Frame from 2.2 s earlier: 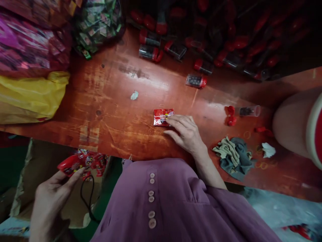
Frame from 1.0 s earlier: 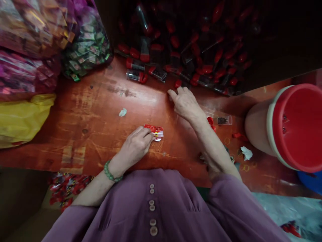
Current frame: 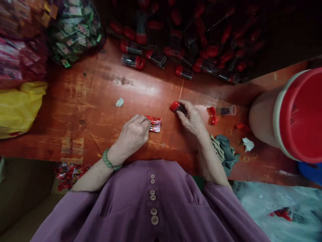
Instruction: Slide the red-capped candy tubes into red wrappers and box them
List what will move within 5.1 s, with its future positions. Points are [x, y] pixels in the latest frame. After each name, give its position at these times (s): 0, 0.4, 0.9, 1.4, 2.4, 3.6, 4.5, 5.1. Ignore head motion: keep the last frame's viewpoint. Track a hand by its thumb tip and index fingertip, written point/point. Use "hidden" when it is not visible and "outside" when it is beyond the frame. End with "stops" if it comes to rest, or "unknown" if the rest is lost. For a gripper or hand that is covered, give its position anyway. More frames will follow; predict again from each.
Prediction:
red-capped candy tube: [179, 109] [178, 125] [172, 134] [167, 132] [150, 129] [145, 128] [154, 132] [154, 131]
red printed wrapper: [153, 124] [153, 123] [158, 131] [157, 130] [132, 121] [128, 117] [139, 120] [139, 119]
left hand: [149, 124]/[150, 127] [148, 124]/[150, 125] [148, 132]/[154, 132] [154, 133]/[162, 128] [142, 124]/[144, 129] [140, 123]/[141, 124] [150, 130]/[154, 128] [153, 126]/[156, 124]
right hand: [177, 111]/[175, 103] [180, 126]/[173, 115] [171, 132]/[160, 126] [168, 131]/[159, 126] [150, 133]/[143, 120] [146, 135]/[144, 122] [153, 137]/[153, 132] [151, 136]/[150, 131]

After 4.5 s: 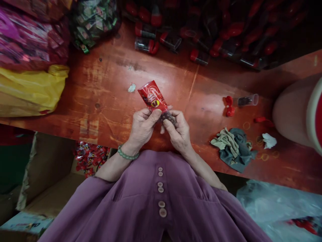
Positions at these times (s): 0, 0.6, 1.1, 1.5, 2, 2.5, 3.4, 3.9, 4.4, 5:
red-capped candy tube: [165, 116] [165, 114] [164, 109] [162, 109] [163, 107] [165, 104] [161, 101] [158, 100] [160, 101] [159, 106]
red printed wrapper: [152, 97] [152, 98] [150, 92] [146, 91] [150, 90] [152, 84] [149, 83] [148, 84] [149, 86] [145, 91]
left hand: [163, 109]/[166, 111] [166, 105]/[168, 107] [161, 99]/[160, 102] [156, 99]/[159, 98] [162, 98]/[164, 105] [162, 93]/[162, 99] [159, 88]/[160, 93] [156, 88]/[156, 92] [158, 91]/[158, 94] [155, 94]/[154, 99]
right hand: [164, 120]/[165, 116] [163, 118]/[161, 115] [162, 116]/[163, 109] [159, 116]/[161, 107] [161, 111]/[161, 106] [161, 109]/[161, 102] [157, 108]/[159, 101] [156, 109]/[159, 91] [155, 110]/[158, 91] [153, 113]/[156, 96]

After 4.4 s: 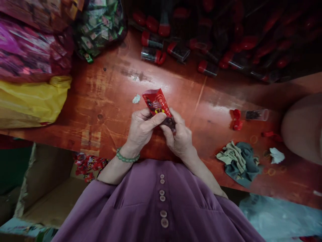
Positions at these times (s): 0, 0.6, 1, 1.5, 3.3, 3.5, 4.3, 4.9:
red printed wrapper: [157, 106] [152, 111] [152, 111] [155, 109] hidden hidden hidden hidden
red-capped candy tube: [208, 69] [208, 69] [208, 69] [208, 69] [208, 69] [208, 69] [212, 68] [196, 106]
left hand: [167, 113]/[165, 112] [164, 117]/[161, 118] [162, 120]/[163, 114] [168, 119]/[165, 112] unknown
right hand: [162, 127]/[164, 108] [159, 131]/[163, 113] [158, 132]/[164, 118] [158, 127]/[158, 117] [174, 135]/[173, 123] [171, 133]/[168, 126] [204, 76]/[203, 64] [202, 95]/[195, 92]

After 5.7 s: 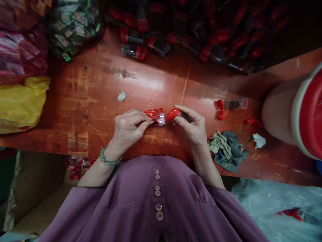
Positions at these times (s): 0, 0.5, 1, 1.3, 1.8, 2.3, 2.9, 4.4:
red-capped candy tube: [178, 116] [164, 125] [163, 129] [161, 129] [159, 128] [156, 129] [154, 131] [138, 123]
red printed wrapper: [155, 118] [153, 124] [153, 128] [149, 131] [147, 133] [146, 133] [142, 128] [123, 110]
left hand: [153, 120]/[152, 122] [154, 126]/[153, 126] [154, 130]/[155, 130] [156, 134]/[155, 134] [159, 127]/[158, 135] [159, 131]/[157, 134] [141, 121]/[150, 122] [137, 117]/[143, 115]
right hand: [172, 118]/[172, 107] [164, 129]/[157, 121] [161, 134]/[155, 131] [159, 135]/[154, 132] [159, 126]/[156, 123] [154, 132]/[151, 126] [155, 127]/[152, 124] [145, 124]/[148, 119]

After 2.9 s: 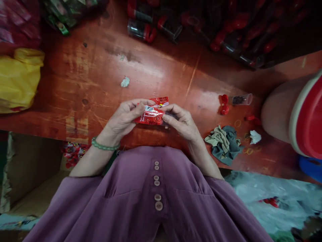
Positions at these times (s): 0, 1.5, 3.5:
red-capped candy tube: [166, 118] [153, 109] hidden
red printed wrapper: [150, 116] [134, 95] hidden
left hand: [151, 107]/[156, 110] [147, 102]/[151, 103] [143, 139]/[139, 138]
right hand: [163, 116]/[159, 113] [154, 112]/[155, 107] [220, 131]/[215, 132]

